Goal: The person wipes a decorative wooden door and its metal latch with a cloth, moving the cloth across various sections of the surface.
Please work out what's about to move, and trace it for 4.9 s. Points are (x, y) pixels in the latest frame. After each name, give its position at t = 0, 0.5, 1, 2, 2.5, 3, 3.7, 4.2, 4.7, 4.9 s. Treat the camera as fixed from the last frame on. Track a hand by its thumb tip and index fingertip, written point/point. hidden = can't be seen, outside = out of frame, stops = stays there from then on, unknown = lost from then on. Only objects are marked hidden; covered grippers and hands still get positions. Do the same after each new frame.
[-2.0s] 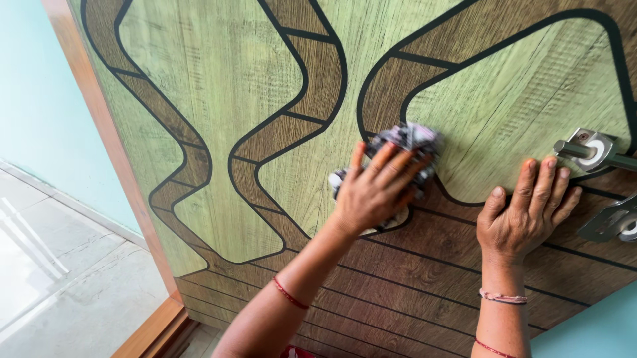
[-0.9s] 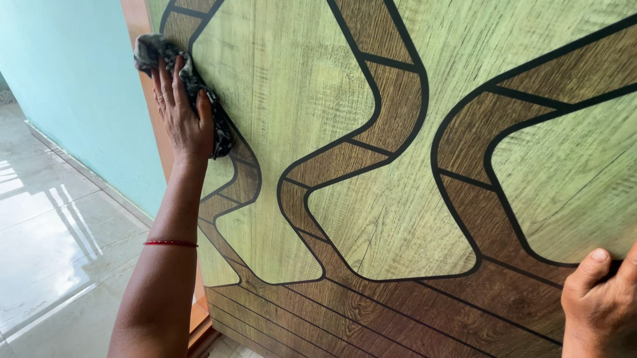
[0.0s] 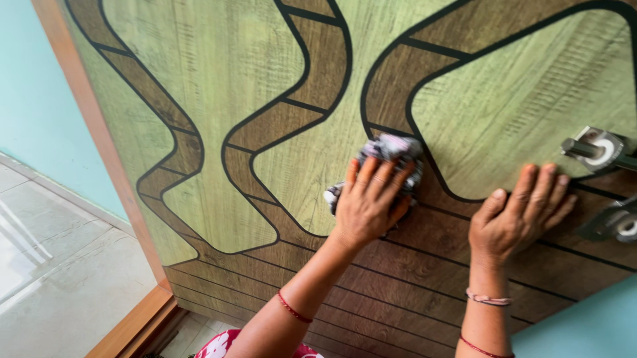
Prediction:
black and white patterned cloth: (381, 174) (292, 183) (145, 153) (340, 235) (207, 206) (177, 212) (346, 234) (382, 238) (411, 245) (466, 261)
left hand: (405, 197)/(405, 163) (316, 198)/(311, 171) (163, 159)/(149, 136) (354, 251)/(362, 236) (226, 220)/(222, 202) (197, 211)/(179, 195) (369, 251)/(368, 231) (357, 257)/(360, 229) (329, 236)/(331, 216) (329, 237)/(331, 218)
right hand: (500, 190)/(529, 164) (438, 234)/(461, 216) (392, 253)/(423, 236) (402, 254)/(427, 237) (399, 257)/(426, 240) (397, 252)/(428, 239) (397, 257)/(425, 240) (364, 255)/(378, 236) (390, 243)/(401, 229) (447, 256)/(463, 242)

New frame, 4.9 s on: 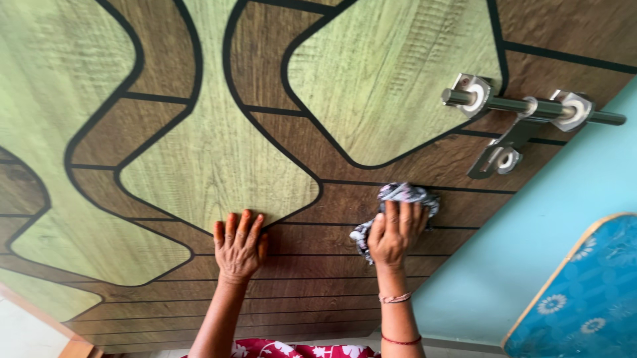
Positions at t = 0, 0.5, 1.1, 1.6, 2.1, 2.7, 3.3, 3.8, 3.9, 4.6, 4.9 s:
black and white patterned cloth: (398, 214) (490, 205) (427, 275) (448, 232) (342, 214) (384, 211) (449, 240) (296, 252) (263, 257) (365, 259) (431, 262)
left hand: (265, 233)/(260, 214) (263, 233)/(259, 213) (264, 233)/(261, 214) (263, 233)/(261, 214) (259, 233)/(257, 214) (259, 233)/(256, 215) (256, 236)/(255, 219) (201, 227)/(188, 206) (200, 227)/(187, 206) (193, 229)/(178, 206) (192, 228)/(178, 205)
right hand: (380, 214)/(391, 196) (478, 204)/(495, 188) (418, 268)/(439, 258) (430, 234)/(447, 215) (317, 220)/(325, 196) (370, 212)/(368, 194) (437, 236)/(451, 224) (273, 257)/(270, 242) (237, 264)/(233, 250) (351, 261)/(349, 248) (416, 260)/(424, 247)

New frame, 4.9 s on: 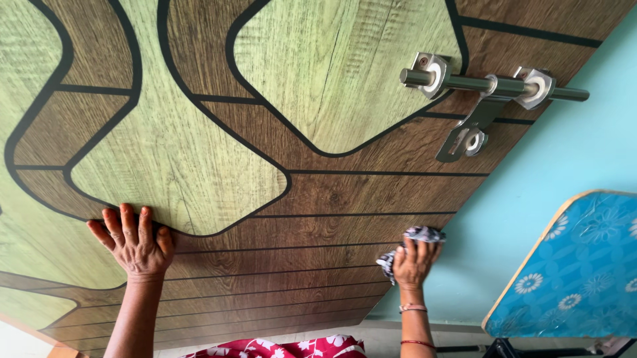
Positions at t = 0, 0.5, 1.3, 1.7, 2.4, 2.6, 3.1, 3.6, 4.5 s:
black and white patterned cloth: (411, 249) (368, 256) (218, 270) (220, 259) (293, 117) (336, 124) (382, 156) (279, 201) (448, 191)
left hand: (162, 226)/(144, 202) (159, 228)/(143, 205) (163, 232)/(156, 210) (159, 239)/(154, 212) (160, 230)/(153, 209) (158, 229)/(151, 210) (155, 229)/(148, 210) stops
right hand: (396, 247)/(404, 233) (351, 256)/(355, 246) (194, 283)/(182, 269) (191, 273)/(180, 260) (267, 127)/(267, 94) (313, 127)/(320, 96) (362, 153)/(379, 126) (261, 207)/(256, 186) (437, 181)/(453, 161)

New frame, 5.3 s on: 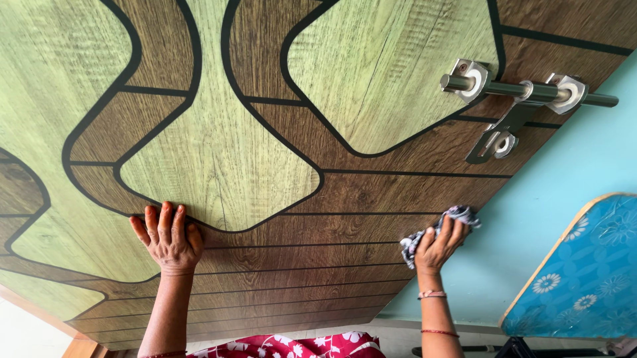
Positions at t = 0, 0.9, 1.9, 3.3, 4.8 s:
black and white patterned cloth: (440, 232) (465, 208) (385, 259) (353, 265) (329, 269)
right hand: (431, 229)/(448, 216) (456, 205)/(461, 189) (371, 257)/(372, 246) (335, 266)/(331, 257) (313, 276)/(304, 266)

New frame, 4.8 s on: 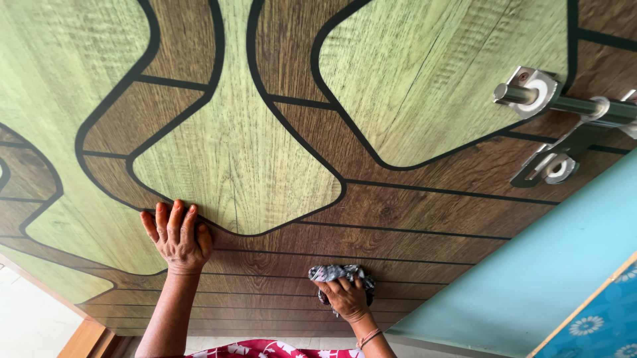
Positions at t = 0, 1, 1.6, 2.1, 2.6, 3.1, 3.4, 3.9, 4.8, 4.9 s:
black and white patterned cloth: (341, 283) (369, 190) (309, 288) (336, 174) (304, 181) (270, 287) (270, 273) (283, 75) (242, 284) (242, 284)
right hand: (324, 288)/(315, 278) (342, 195)/(331, 182) (294, 297)/(280, 286) (308, 173)/(296, 160) (273, 182)/(263, 165) (255, 301)/(246, 290) (252, 281)/(244, 273) (246, 83)/(228, 52) (227, 300)/(218, 286) (226, 297)/(217, 284)

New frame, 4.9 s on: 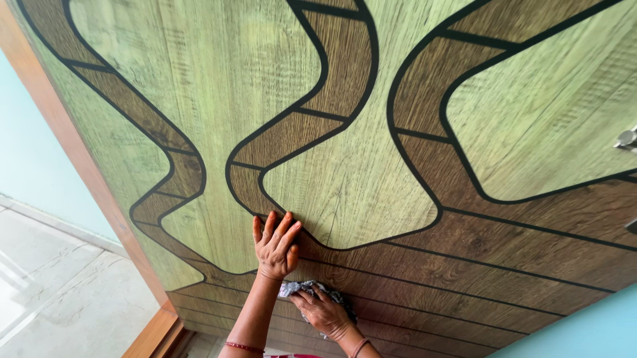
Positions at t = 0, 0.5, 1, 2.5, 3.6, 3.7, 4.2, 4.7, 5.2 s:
black and white patterned cloth: (316, 297) (350, 155) (292, 170) (372, 177) (267, 150) (243, 137) (86, 110) (128, 135) (323, 182)
left hand: (294, 241)/(298, 219) (297, 240)/(292, 216) (270, 245)/(267, 217) (365, 243)/(366, 186) (305, 157)/(291, 118) (281, 147)/(263, 107) (120, 113)/(82, 71) (155, 126)/(117, 92) (359, 196)/(349, 161)
right hand: (300, 307)/(294, 292) (323, 159)/(313, 138) (272, 171)/(264, 154) (393, 204)/(380, 161) (445, 178)/(462, 148) (443, 178)/(460, 149) (436, 181)/(456, 151) (436, 183)/(458, 153) (441, 180)/(464, 149)

